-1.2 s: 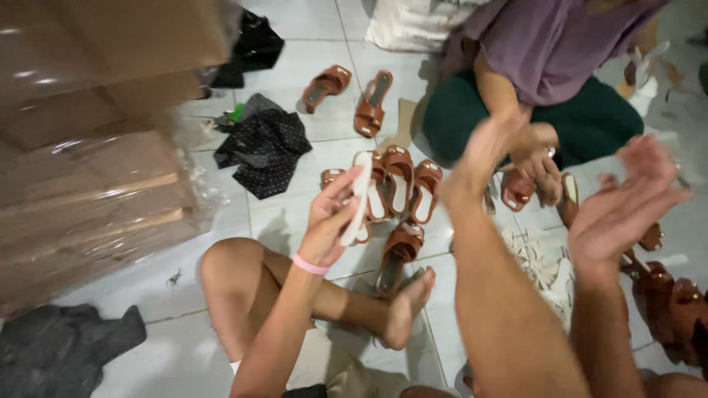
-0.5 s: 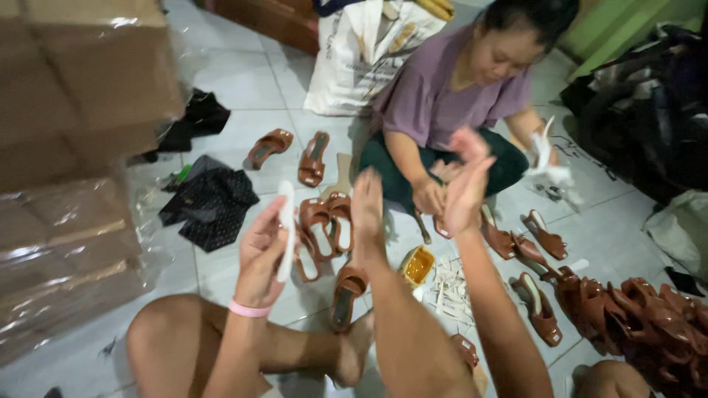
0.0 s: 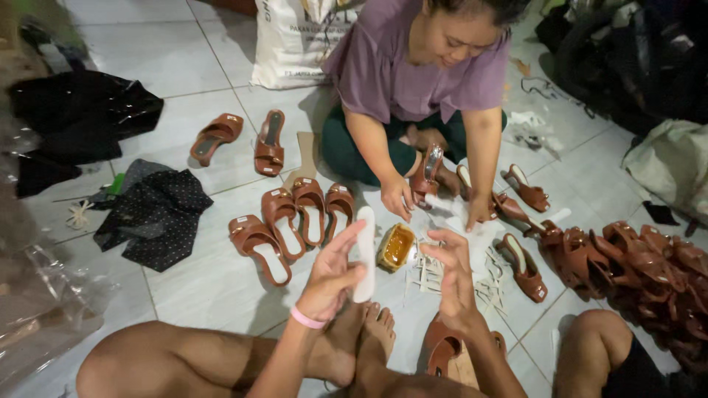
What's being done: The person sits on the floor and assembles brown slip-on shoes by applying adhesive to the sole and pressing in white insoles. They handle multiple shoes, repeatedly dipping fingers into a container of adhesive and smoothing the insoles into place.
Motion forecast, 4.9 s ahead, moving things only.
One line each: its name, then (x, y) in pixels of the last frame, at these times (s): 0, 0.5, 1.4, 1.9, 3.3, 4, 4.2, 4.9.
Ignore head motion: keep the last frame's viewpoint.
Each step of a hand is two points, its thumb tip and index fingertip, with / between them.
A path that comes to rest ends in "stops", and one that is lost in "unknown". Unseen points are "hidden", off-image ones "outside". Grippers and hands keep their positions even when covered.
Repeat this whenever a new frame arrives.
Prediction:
white insole: (364, 254) (382, 228) (377, 233) (372, 245) (356, 281) (364, 281) (362, 280) (361, 267)
left hand: (363, 272)/(361, 223) (383, 240)/(376, 205) (374, 246)/(377, 215) (369, 256)/(374, 228) (357, 275)/(355, 257) (365, 273)/(371, 254) (364, 274)/(371, 255) (364, 261)/(367, 241)
right hand: (451, 273)/(423, 248) (432, 270)/(400, 255) (422, 233)/(413, 227) (412, 266)/(382, 252) (439, 247)/(431, 245) (429, 269)/(389, 257) (423, 265)/(386, 253) (400, 299)/(375, 277)

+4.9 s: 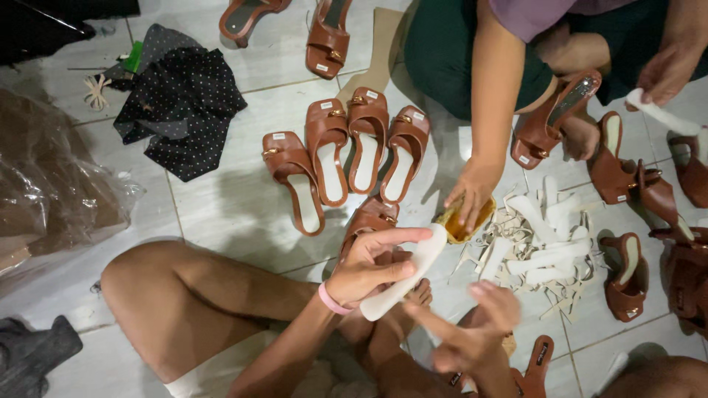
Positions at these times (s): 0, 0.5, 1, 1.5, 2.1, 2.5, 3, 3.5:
white insole: (407, 274) (415, 273) (421, 272) (412, 289) (405, 301) (428, 271) (410, 246) (414, 242)
left hand: (413, 271)/(427, 236) (421, 269)/(435, 237) (425, 268)/(439, 237) (418, 287)/(439, 256) (415, 300)/(440, 274) (418, 276)/(426, 238) (421, 267)/(420, 250) (421, 260)/(421, 253)
right hand: (446, 361)/(421, 299) (435, 370)/(420, 306) (422, 366)/(416, 304) (493, 305)/(470, 256) (513, 301)/(463, 258) (446, 278)/(482, 236) (440, 272)/(464, 260) (431, 282)/(447, 264)

